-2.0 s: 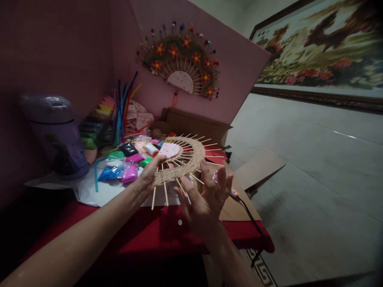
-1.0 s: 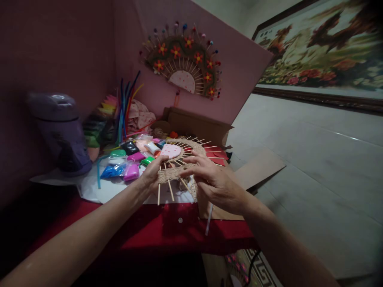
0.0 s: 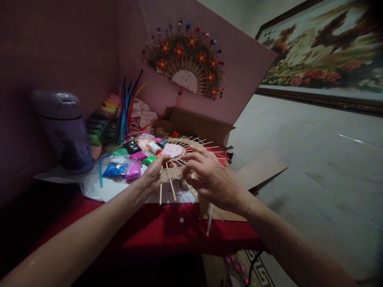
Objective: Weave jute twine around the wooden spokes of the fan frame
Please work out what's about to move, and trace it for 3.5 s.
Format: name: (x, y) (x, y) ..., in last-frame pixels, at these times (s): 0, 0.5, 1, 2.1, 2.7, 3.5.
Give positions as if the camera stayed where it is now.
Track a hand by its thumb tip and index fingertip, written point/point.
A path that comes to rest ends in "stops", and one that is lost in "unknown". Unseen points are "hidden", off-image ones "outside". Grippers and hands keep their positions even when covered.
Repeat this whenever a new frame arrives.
right hand: (188, 180)/(185, 178) (186, 178)/(183, 178) (185, 175)/(185, 174) stops

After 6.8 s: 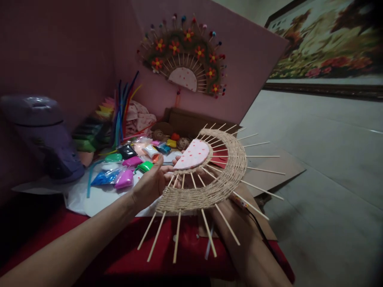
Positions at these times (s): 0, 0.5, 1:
jute-woven fan frame with wooden spokes: (211, 166) (214, 161) (219, 156)
left hand: (166, 157)/(180, 171) (177, 195)/(190, 179) (189, 195)/(190, 174)

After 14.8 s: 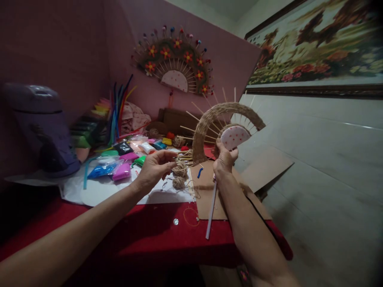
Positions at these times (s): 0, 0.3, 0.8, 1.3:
jute-woven fan frame with wooden spokes: (226, 128) (222, 129) (209, 137) (201, 144)
left hand: (180, 163)/(178, 156) (180, 162)/(177, 156) (174, 158)/(174, 157) (169, 155)/(169, 155)
right hand: (220, 137)/(230, 141) (220, 138)/(228, 142) (213, 142)/(219, 144) (205, 146)/(213, 145)

